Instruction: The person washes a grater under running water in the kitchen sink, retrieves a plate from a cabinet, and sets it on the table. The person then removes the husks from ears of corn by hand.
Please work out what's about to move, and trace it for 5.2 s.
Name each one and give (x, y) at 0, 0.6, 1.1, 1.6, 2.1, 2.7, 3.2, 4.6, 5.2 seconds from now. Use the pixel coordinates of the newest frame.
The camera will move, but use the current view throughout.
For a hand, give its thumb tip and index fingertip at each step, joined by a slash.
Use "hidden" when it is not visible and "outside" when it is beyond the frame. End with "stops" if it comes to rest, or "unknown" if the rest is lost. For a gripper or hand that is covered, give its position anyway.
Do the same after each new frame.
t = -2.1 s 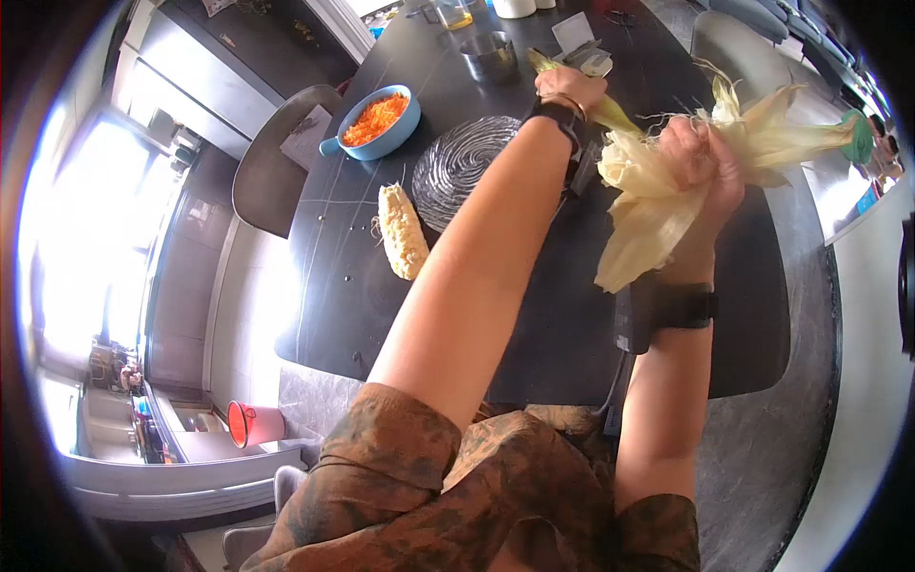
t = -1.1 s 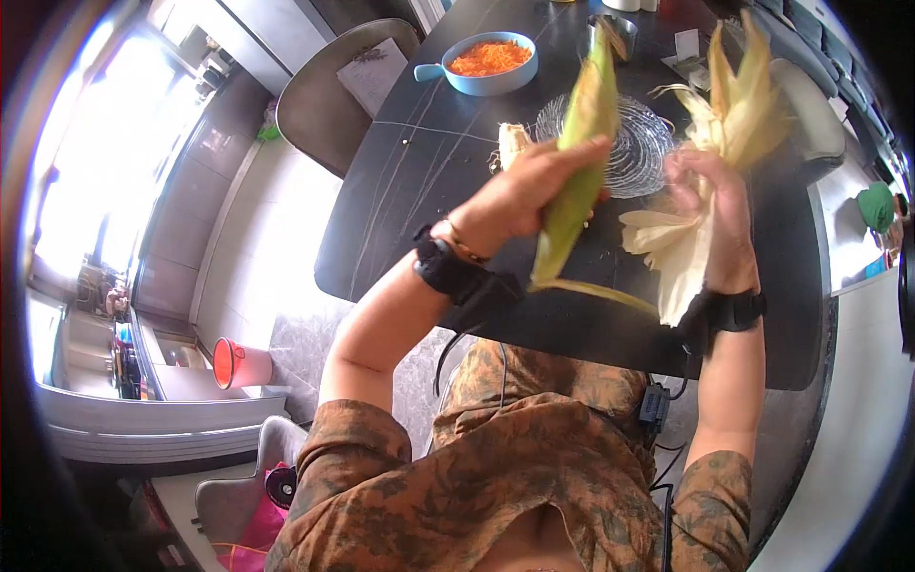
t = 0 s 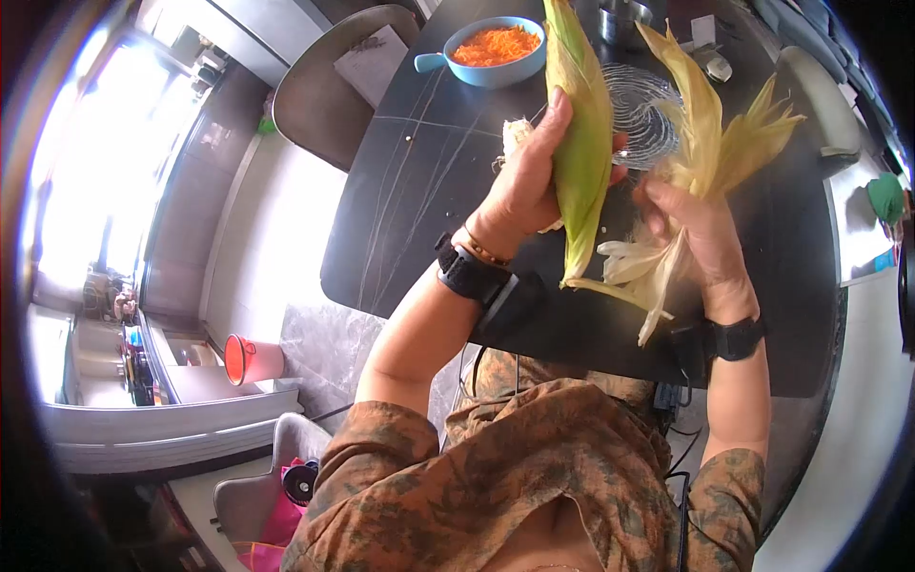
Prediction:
ear of corn in green husk: (580, 129) (610, 150) (580, 130) (539, 130) (501, 122) (514, 115) (542, 116) (637, 179) (633, 178)
bunch of pale corn husks: (691, 186) (672, 186) (686, 186) (701, 196) (688, 201) (652, 213) (687, 195) (706, 187) (711, 188)
left hand: (554, 88)/(603, 107) (622, 142)/(626, 131) (561, 111)/(597, 113) (520, 96)/(553, 99) (453, 91)/(485, 79) (483, 96)/(527, 92) (519, 88)/(555, 89) (645, 171)/(640, 158) (656, 193)/(631, 158)
right hand: (657, 183)/(650, 174) (639, 182)/(636, 170) (663, 185)/(652, 166) (688, 162)/(682, 185) (658, 190)/(659, 195) (608, 241)/(593, 210) (647, 209)/(641, 195) (677, 166)/(675, 151) (677, 173)/(675, 147)

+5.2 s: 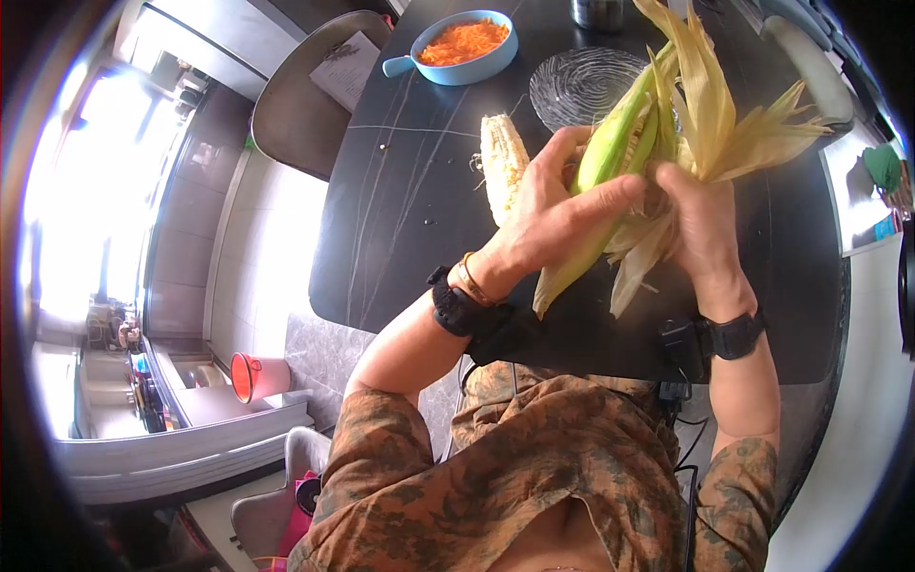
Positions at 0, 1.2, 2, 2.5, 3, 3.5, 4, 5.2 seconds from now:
ear of corn in green husk: (612, 169) (478, 113) (486, 115) (492, 121) (585, 143) (602, 158) (578, 142) (468, 119)
bunch of pale corn husks: (698, 172) (662, 187) (681, 214) (677, 192) (673, 182) (680, 177) (685, 181) (669, 195)
left hand: (636, 184)/(609, 147) (431, 91)/(471, 80) (437, 91)/(481, 80) (441, 84)/(499, 73) (602, 144)/(605, 133) (619, 161)/(617, 140) (571, 122)/(595, 128) (428, 100)/(467, 86)
right hand: (660, 159)/(656, 131) (627, 194)/(612, 166) (614, 243)/(596, 196) (653, 167)/(631, 184) (634, 168)/(630, 135) (642, 169)/(639, 137) (662, 157)/(640, 156) (645, 186)/(627, 178)

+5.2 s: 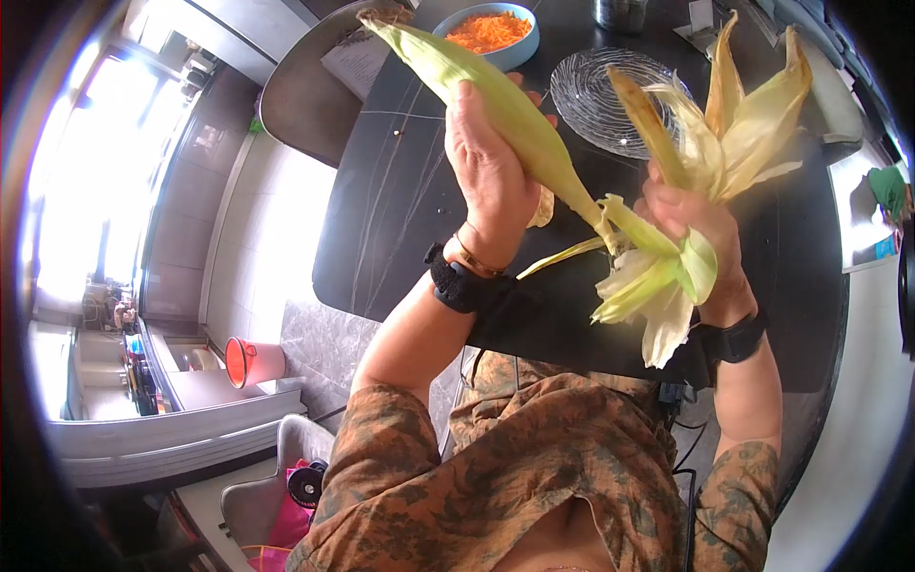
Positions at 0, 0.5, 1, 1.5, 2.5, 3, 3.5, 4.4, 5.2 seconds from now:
ear of corn in green husk: (495, 109) (482, 103) (474, 107) (471, 104) (625, 150) (631, 163) (634, 167) (613, 159) (624, 164)
bunch of pale corn husks: (692, 200) (700, 207) (706, 207) (707, 208) (716, 190) (716, 187) (715, 189) (695, 184) (701, 181)
left hand: (456, 86)/(495, 76) (439, 83)/(473, 71) (434, 84)/(466, 70) (421, 87)/(454, 73) (615, 133)/(636, 138) (638, 155)/(649, 149) (632, 160)/(646, 158) (614, 141)/(634, 140) (636, 159)/(636, 138)
right hand: (670, 190)/(652, 180) (673, 215)/(656, 209) (676, 215)/(660, 201) (677, 216)/(660, 201) (686, 160)/(674, 148) (672, 164)/(668, 133) (678, 174)/(671, 138) (646, 182)/(646, 141) (657, 171)/(650, 137)

